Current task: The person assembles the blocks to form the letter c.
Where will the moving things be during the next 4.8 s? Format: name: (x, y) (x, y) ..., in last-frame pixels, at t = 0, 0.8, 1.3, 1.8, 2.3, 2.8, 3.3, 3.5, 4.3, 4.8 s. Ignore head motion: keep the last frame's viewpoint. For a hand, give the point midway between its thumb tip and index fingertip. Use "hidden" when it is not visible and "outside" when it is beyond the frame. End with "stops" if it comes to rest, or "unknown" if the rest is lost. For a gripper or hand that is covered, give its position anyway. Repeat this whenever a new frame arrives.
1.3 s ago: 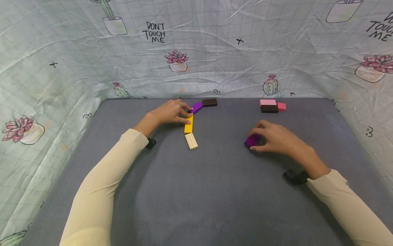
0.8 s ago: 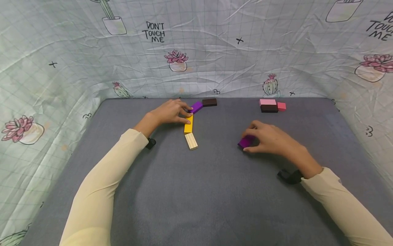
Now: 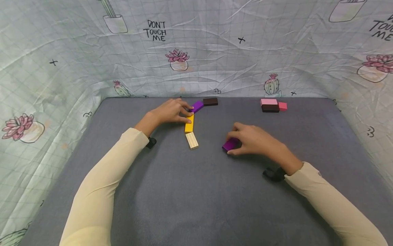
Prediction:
purple block: (230, 145) (214, 150) (212, 150) (203, 152) (203, 151) (203, 151) (203, 150) (203, 150) (205, 150) (208, 149)
right hand: (228, 149) (212, 152) (217, 154) (208, 157) (208, 156) (209, 156) (209, 155) (209, 155) (211, 153) (229, 135)

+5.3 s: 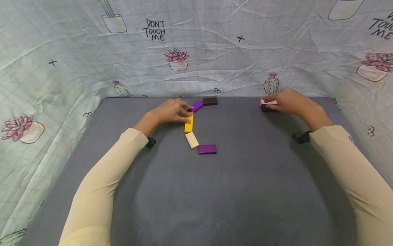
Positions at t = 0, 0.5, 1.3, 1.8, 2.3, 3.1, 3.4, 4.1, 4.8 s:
light pink block: (268, 102) (268, 102) (268, 102) (260, 104) (253, 107) (249, 106) (242, 104) (229, 102) (225, 103)
right hand: (264, 104) (268, 99) (263, 102) (255, 100) (254, 106) (248, 108) (241, 105) (228, 102) (224, 103)

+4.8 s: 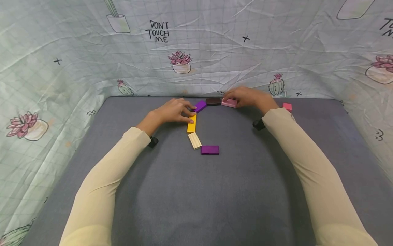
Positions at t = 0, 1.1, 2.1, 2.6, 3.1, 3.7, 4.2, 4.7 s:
right hand: (228, 104) (242, 102) (260, 108) (268, 112) (273, 114) (272, 116) (268, 117) (267, 117)

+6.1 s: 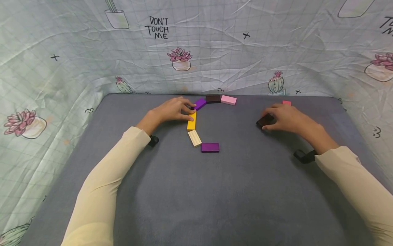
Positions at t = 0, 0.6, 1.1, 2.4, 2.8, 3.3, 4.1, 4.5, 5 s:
dark brown block: (265, 121) (265, 125) (264, 128) (262, 132) (262, 132) (259, 134) (254, 136) (251, 137) (250, 137)
right hand: (262, 124) (262, 128) (261, 131) (260, 134) (259, 134) (257, 136) (252, 138) (249, 140) (248, 140)

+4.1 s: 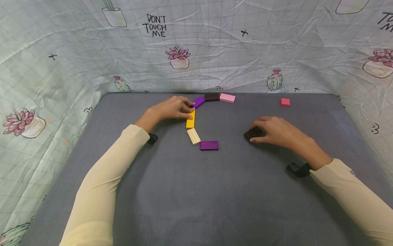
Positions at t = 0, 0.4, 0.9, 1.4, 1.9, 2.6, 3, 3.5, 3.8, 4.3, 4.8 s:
dark brown block: (253, 134) (250, 135) (249, 135) (247, 135) (241, 136) (234, 138) (231, 139) (226, 141) stops
left hand: (192, 115) (192, 115) (191, 115) (194, 120) (202, 145) (208, 151) stops
right hand: (251, 136) (248, 138) (247, 138) (244, 138) (239, 139) (231, 141) (228, 143) (223, 144) (222, 144) (229, 142) (229, 143)

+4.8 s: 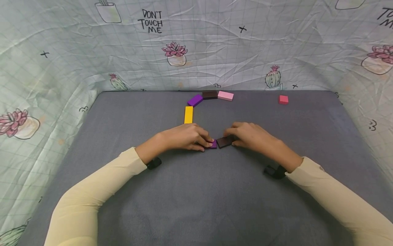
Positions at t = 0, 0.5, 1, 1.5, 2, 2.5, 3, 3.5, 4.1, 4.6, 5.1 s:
small red block: (284, 100) (284, 100) (284, 100) (284, 100) (283, 102) (285, 102) (284, 105) (282, 109) (281, 109) (273, 114) (259, 127)
right hand: (228, 142) (231, 136) (273, 105) (286, 100) (280, 105) (281, 104) (280, 108) (278, 112) (277, 113) (269, 117) (255, 130)

